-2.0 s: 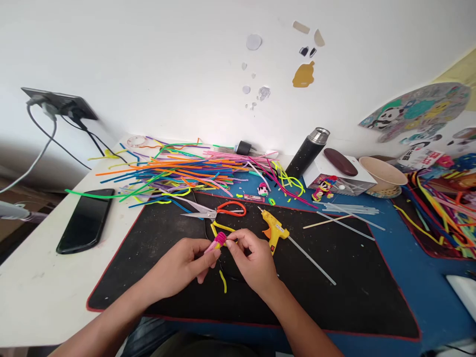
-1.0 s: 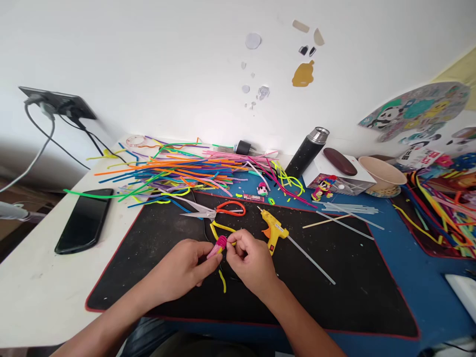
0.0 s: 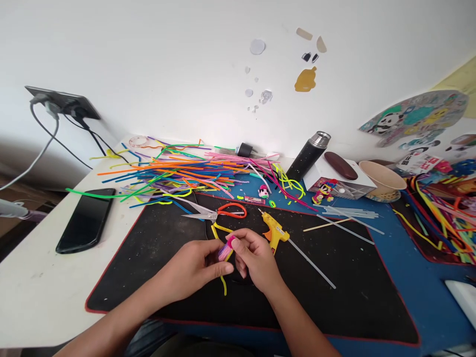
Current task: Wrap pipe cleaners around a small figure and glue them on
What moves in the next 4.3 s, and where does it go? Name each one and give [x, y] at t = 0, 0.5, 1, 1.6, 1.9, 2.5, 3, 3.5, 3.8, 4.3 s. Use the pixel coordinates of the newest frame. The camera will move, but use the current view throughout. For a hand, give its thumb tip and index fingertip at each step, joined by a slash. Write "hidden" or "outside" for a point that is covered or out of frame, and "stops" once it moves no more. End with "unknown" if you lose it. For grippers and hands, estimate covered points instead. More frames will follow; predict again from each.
small pink and yellow pipe cleaner figure body: [228, 246] [228, 245] [230, 238] [234, 211] [235, 206] [235, 207] [234, 206] [231, 204] stops
small white doll head with pink bow: [264, 191] [264, 191] [264, 191] [263, 191] [263, 191] [261, 199] [261, 199] [253, 189] [239, 190] [232, 192]
left hand: [232, 263]/[220, 268] [233, 253]/[227, 270] [234, 243]/[225, 259] [239, 213]/[236, 227] [241, 208]/[236, 223] [239, 209]/[237, 223] [238, 208]/[235, 222] [235, 204]/[233, 219] stops
right hand: [233, 238]/[228, 242] [230, 238]/[227, 243] [232, 233]/[230, 235] [268, 190]/[264, 186] [264, 189]/[261, 185] [261, 192]/[261, 193] [261, 195]/[262, 195] [258, 182]/[259, 184] [243, 182]/[245, 184] [237, 184]/[240, 186]

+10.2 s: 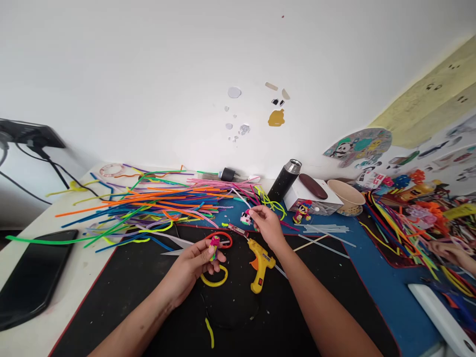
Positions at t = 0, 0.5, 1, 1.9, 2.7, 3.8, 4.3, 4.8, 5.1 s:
small pink and yellow pipe cleaner figure body: [214, 247] [217, 246] [219, 249] [222, 254] [221, 245] [222, 248] [213, 239] [203, 233] [206, 239]
long magenta pipe cleaner: hidden hidden hidden hidden [266, 213] [276, 197] [250, 212] [233, 264] [231, 273]
left hand: [218, 246]/[219, 251] [218, 245]/[222, 251] [221, 248]/[225, 253] [228, 262]/[228, 269] [225, 251]/[226, 259] [224, 254]/[225, 263] [217, 245]/[221, 250] [206, 238]/[214, 236] [211, 243]/[217, 243]
right hand: [248, 210]/[250, 213] [249, 212]/[249, 214] [243, 219]/[241, 222] [223, 246]/[223, 250] [262, 211]/[264, 210] [276, 203]/[274, 208] [255, 224]/[257, 232] [234, 264]/[234, 269] [224, 274]/[225, 272]

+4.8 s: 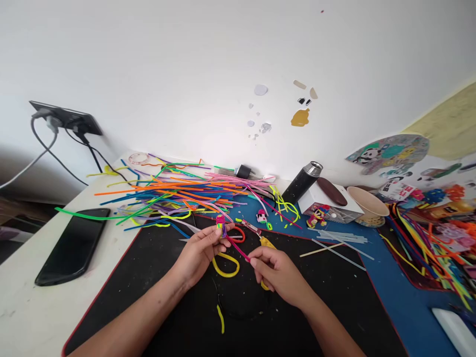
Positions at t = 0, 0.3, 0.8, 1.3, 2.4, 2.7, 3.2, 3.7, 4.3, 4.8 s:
small pink and yellow pipe cleaner figure body: [221, 225] [223, 230] [227, 233] [233, 239] [218, 224] [222, 227] [225, 230] [239, 247] [234, 246] [235, 252]
long magenta pipe cleaner: [246, 258] [245, 266] [244, 271] [253, 285] [209, 289] [211, 293] [212, 297] [218, 304] stops
yellow hot glue gun: [268, 248] [268, 248] [268, 248] [268, 248] [268, 248] [274, 258] [275, 258] [271, 247] [249, 236] [248, 235]
left hand: [224, 230]/[230, 229] [228, 234]/[233, 236] [229, 236]/[233, 238] [234, 245]/[238, 245] [221, 228]/[225, 227] [225, 232]/[229, 231] [228, 234]/[231, 235] [239, 254]/[244, 252] [234, 255]/[244, 253] [236, 261]/[247, 262]
right hand: [248, 258]/[247, 263] [238, 266]/[237, 265] [233, 255]/[229, 263] [243, 245]/[235, 257] [258, 267]/[254, 277] [275, 271]/[280, 276] [273, 270]/[278, 275] [269, 258]/[276, 264] [251, 244]/[256, 254] [252, 242]/[243, 249]

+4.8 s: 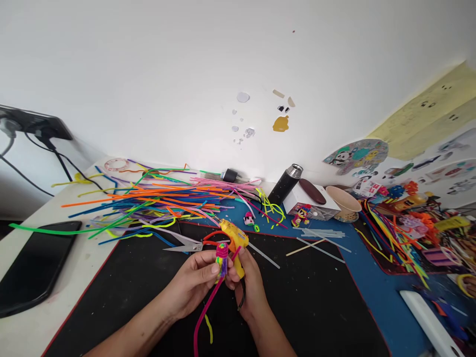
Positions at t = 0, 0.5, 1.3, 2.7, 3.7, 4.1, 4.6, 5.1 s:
small pink and yellow pipe cleaner figure body: [222, 257] [213, 240] stops
long magenta pipe cleaner: [205, 310] [196, 302] [193, 308] [194, 311] stops
yellow hot glue gun: [236, 238] [249, 240] [246, 250] [243, 253] [244, 253] stops
left hand: [222, 266]/[234, 265] [216, 246]/[222, 248] [218, 241]/[216, 243] [217, 243]/[217, 245] stops
right hand: [239, 245]/[231, 253] [243, 246]/[236, 246] [238, 259]/[235, 278] [236, 262]/[240, 291] [237, 262]/[240, 292] [237, 262]/[241, 294] [238, 263]/[243, 294] [240, 263]/[245, 296]

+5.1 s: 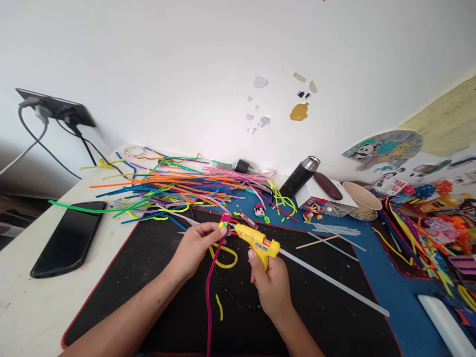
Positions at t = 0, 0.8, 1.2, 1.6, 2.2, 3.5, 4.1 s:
long magenta pipe cleaner: [207, 291] [207, 290] [208, 287] [208, 288] [206, 291] [265, 291] [263, 286]
yellow hot glue gun: [259, 243] [261, 245] [281, 244] [280, 244] stops
right hand: [251, 250]/[255, 281] [253, 250]/[248, 263] [282, 242]/[268, 246] [281, 241]/[266, 248] [266, 250]/[259, 260] [242, 240]/[240, 251] [236, 243]/[239, 249]

